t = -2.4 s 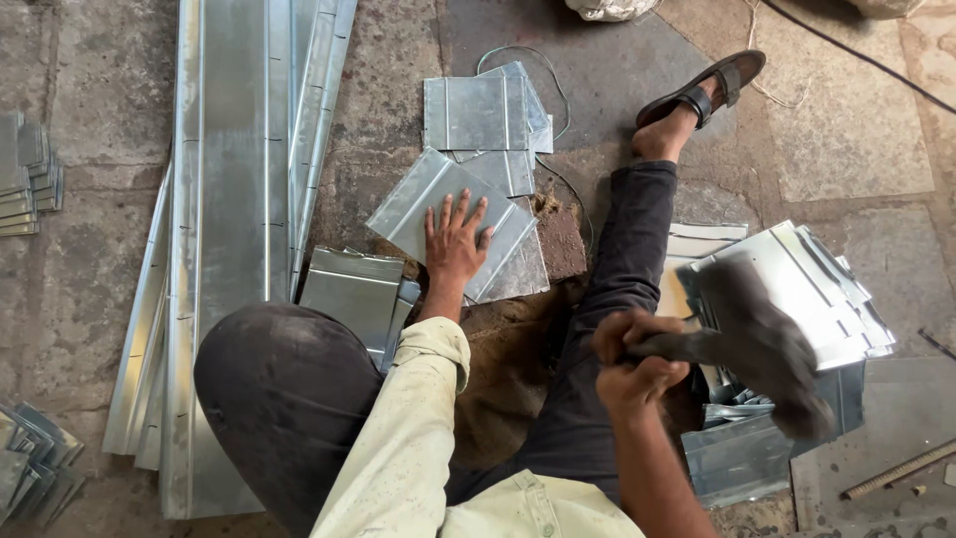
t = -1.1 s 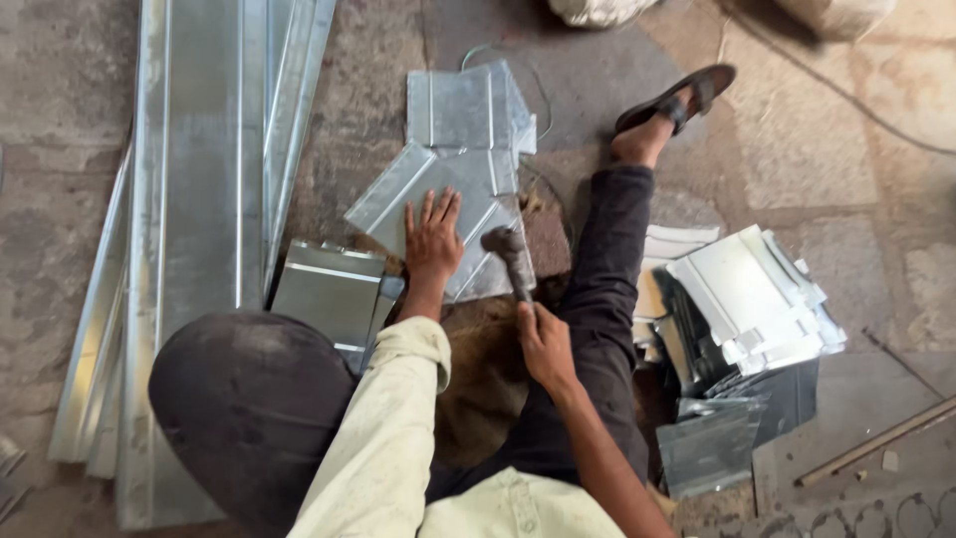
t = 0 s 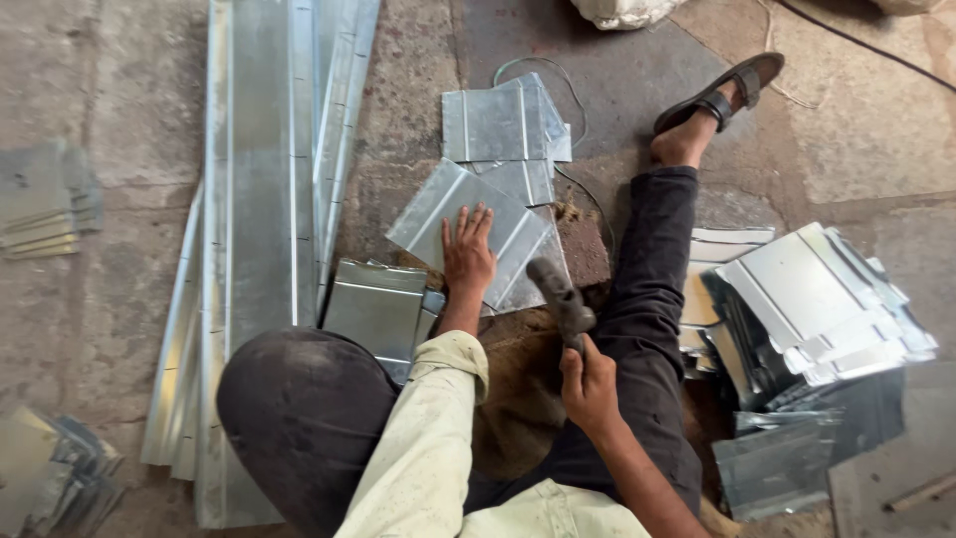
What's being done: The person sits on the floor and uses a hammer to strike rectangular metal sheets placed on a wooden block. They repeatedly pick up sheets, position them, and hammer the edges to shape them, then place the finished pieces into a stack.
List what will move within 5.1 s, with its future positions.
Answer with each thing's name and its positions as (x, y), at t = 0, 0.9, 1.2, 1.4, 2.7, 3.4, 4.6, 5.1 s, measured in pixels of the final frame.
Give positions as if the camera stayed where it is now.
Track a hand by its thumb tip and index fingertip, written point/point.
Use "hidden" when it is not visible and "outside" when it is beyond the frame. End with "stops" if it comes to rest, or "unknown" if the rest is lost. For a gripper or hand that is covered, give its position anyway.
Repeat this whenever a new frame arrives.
hammer: (571, 321) (567, 296) (562, 290) (586, 282) (583, 292) (598, 286) (591, 288) (578, 278)
ribbed rectangular metal sheet: (466, 233) (473, 210) (478, 212) (483, 214) (486, 154) (502, 215) stops
left hand: (487, 246)/(489, 210) (512, 232)/(497, 199) (512, 232)/(500, 200) (517, 235)/(505, 202) (450, 192)/(440, 169) (526, 258)/(512, 267) (494, 230)/(455, 225) (495, 222)/(450, 216)
right hand: (568, 348)/(564, 360) (569, 326)/(567, 337) (570, 304)/(573, 322) (590, 300)/(585, 313) (589, 294)/(579, 321) (598, 298)/(588, 323) (590, 301)/(584, 321) (581, 297)/(578, 319)

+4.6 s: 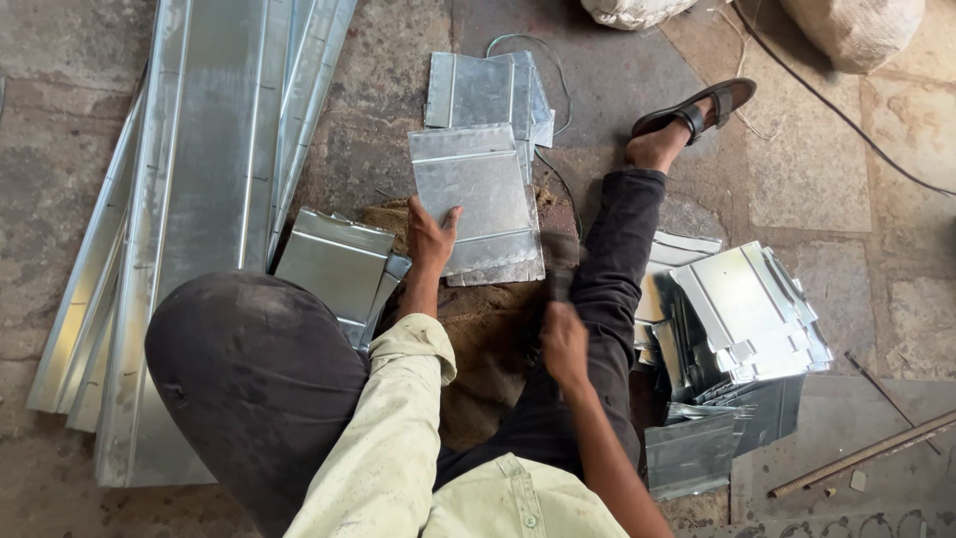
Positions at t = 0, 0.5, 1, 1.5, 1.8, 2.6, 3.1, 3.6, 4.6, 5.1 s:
hammer: (560, 287) (548, 274) (536, 286) (508, 272) (511, 280) (569, 286) (571, 290) (529, 293) (592, 271) (560, 269)
ribbed rectangular metal sheet: (472, 197) (474, 193) (480, 184) (479, 184) (480, 184) (465, 193) (436, 245) (450, 230) (449, 186) (450, 184)
left hand: (461, 209)/(418, 196) (462, 201)/(414, 186) (454, 197)/(424, 184) (441, 195)/(423, 180) (440, 194)/(426, 181) (424, 196)/(413, 185) (465, 206)/(475, 184) (430, 210)/(381, 213) (431, 197)/(400, 202) (433, 194)/(399, 199)
right hand: (559, 300)/(547, 318) (550, 295)/(541, 316) (532, 315)/(525, 325) (518, 301)/(517, 323) (511, 308)/(511, 326) (569, 305)/(554, 326) (570, 310)/(551, 330) (527, 305)/(523, 325) (589, 303)/(564, 313) (552, 287)/(543, 303)

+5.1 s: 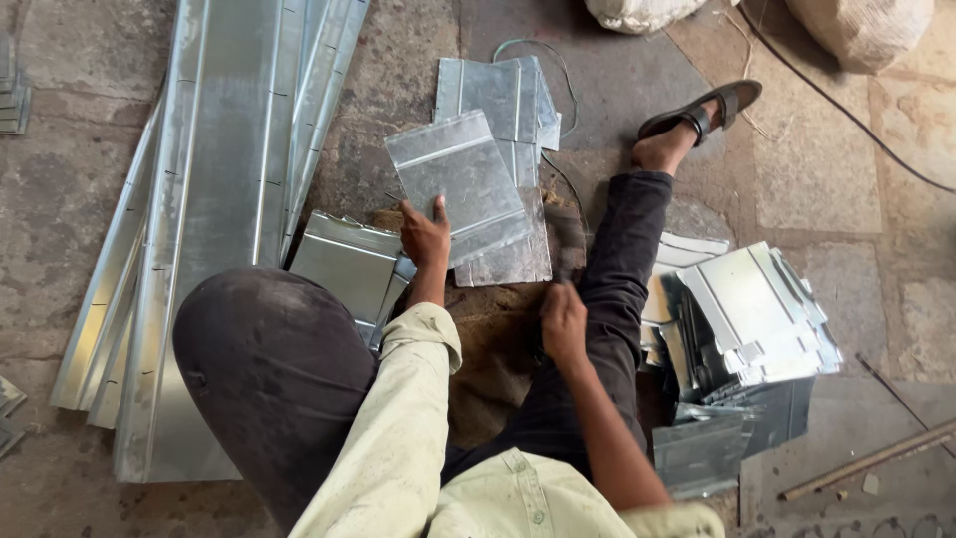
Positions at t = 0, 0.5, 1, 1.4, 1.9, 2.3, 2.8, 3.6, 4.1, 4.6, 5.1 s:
hammer: (565, 266) (541, 260) (515, 269) (516, 272) (489, 282) (549, 263) (542, 264) (561, 290) (559, 294) (572, 290) (681, 266)
ribbed rectangular metal sheet: (457, 187) (460, 185) (463, 177) (469, 178) (461, 176) (457, 179) (456, 189) (458, 248) (462, 250) (467, 253) (456, 250)
left hand: (441, 196)/(408, 202) (444, 195)/(410, 198) (448, 192)/(409, 190) (443, 191)/(413, 184) (431, 194)/(404, 189) (428, 199)/(407, 192) (424, 200)/(400, 191) (425, 229)/(402, 214) (472, 219)/(480, 202) (457, 254)/(419, 231) (428, 261)/(375, 259)
right hand: (557, 283)/(549, 300) (544, 285)/(536, 310) (522, 284)/(523, 301) (520, 294)/(518, 317) (496, 294)/(496, 301) (549, 283)/(542, 297) (544, 282)/(536, 308) (562, 299)/(547, 323) (564, 303)/(545, 325) (575, 302)/(555, 324) (652, 310)/(614, 299)

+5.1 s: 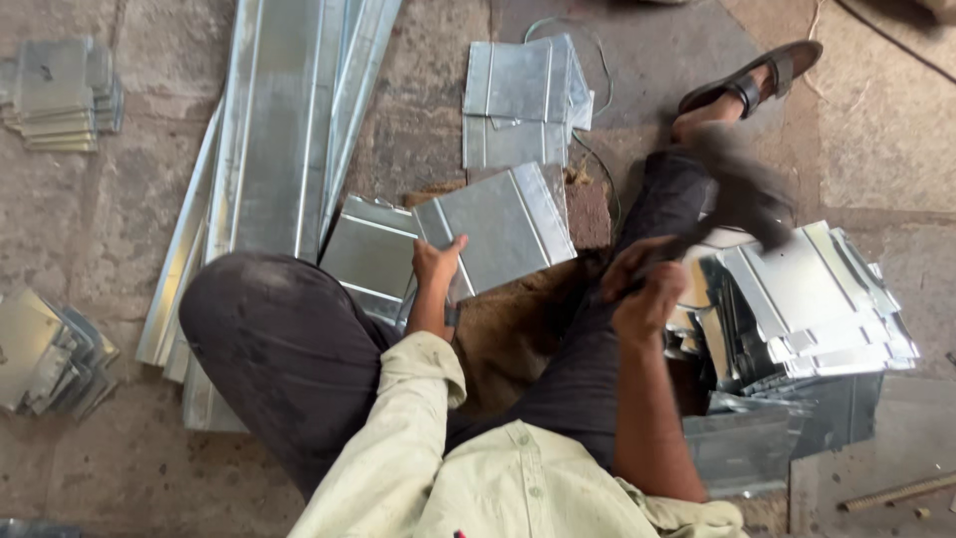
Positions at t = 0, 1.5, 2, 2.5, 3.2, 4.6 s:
hammer: (702, 227) (549, 255) (594, 206) (509, 222) (585, 252) (560, 265)
ribbed rectangular metal sheet: (494, 232) (506, 221) (534, 223) (533, 213) (480, 205) (516, 67)
left hand: (467, 243)/(419, 243) (461, 235)/(427, 220) (472, 227)/(451, 208) (469, 227)/(454, 212) (413, 222)/(412, 222) (420, 274)/(407, 254)
right hand: (669, 275)/(634, 267) (556, 279)/(553, 301) (581, 236)/(554, 250) (508, 250)/(518, 251) (571, 276)/(566, 296) (553, 286)/(562, 307)

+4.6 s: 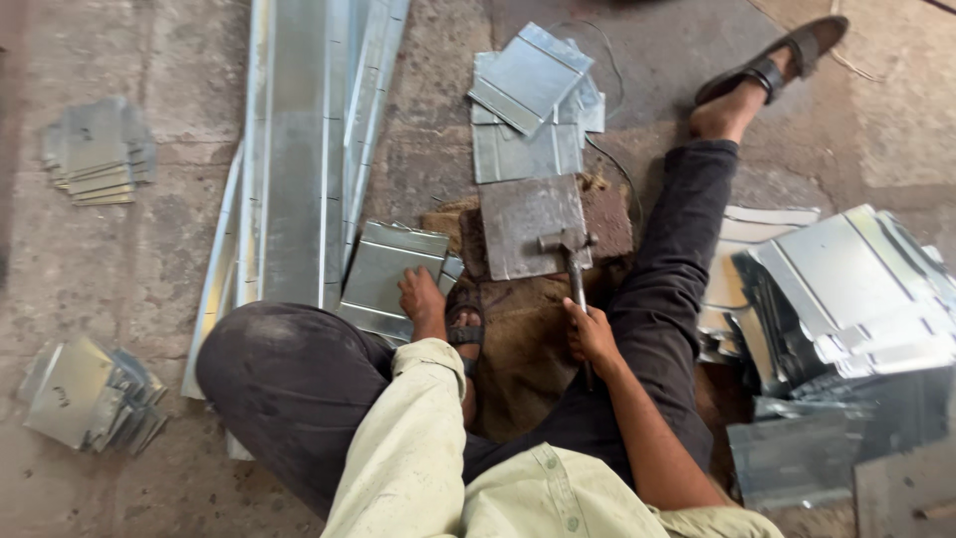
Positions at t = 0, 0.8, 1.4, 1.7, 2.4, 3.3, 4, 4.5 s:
hammer: (575, 281) (579, 288) (599, 264) (607, 264) (598, 278) (581, 255) (583, 267) (566, 274)
ribbed rectangular metal sheet: (393, 279) (428, 176) (492, 235) (493, 238) (529, 219) (473, 198) (467, 196) (474, 205)
left hand: (438, 289)/(425, 269) (395, 190)/(387, 161) (450, 218)/(440, 201) (454, 216)/(438, 216) (537, 268)/(535, 254) (425, 215)/(416, 224) (441, 220)/(428, 219) (452, 221)/(416, 239)
right hand: (568, 303)/(578, 323) (563, 294)/(575, 318) (599, 278)/(591, 306) (605, 278)/(594, 305) (609, 285)/(585, 312) (591, 265)/(571, 291) (581, 278)/(571, 307) (554, 298)/(561, 309)

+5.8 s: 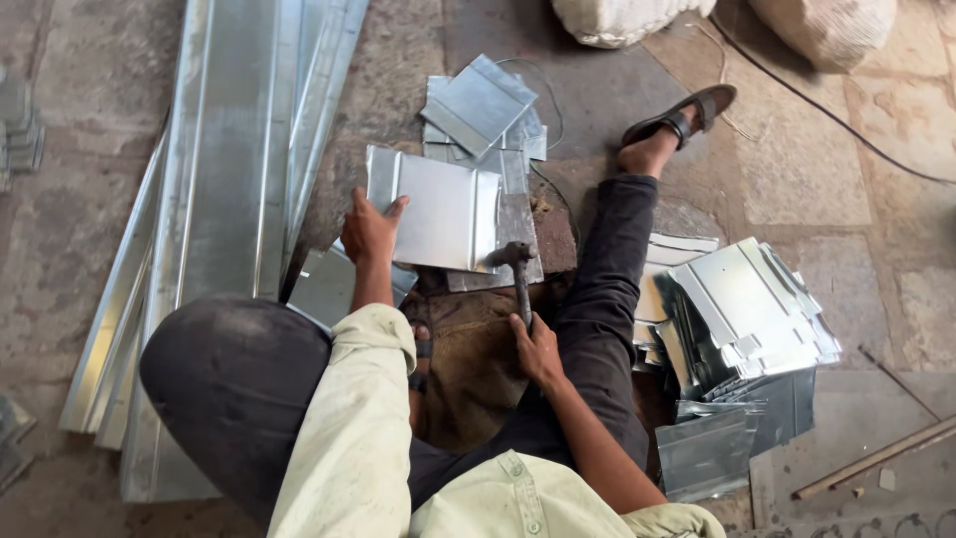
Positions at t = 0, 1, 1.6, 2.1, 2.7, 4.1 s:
hammer: (521, 291) (563, 249) (532, 266) (608, 289) (762, 334) (683, 231)
ribbed rectangular metal sheet: (432, 209) (434, 208) (442, 233) (443, 231) (444, 241) (441, 248)
left hand: (409, 201)/(363, 195) (408, 201)/(363, 194) (410, 214)/(368, 202) (413, 219)/(371, 206) (412, 224)/(374, 215) (410, 235)/(370, 227)
right hand: (514, 315)/(520, 323) (555, 284)/(552, 297) (533, 284)/(540, 285) (545, 272)/(550, 265) (664, 308)/(637, 282) (633, 278)/(609, 270)

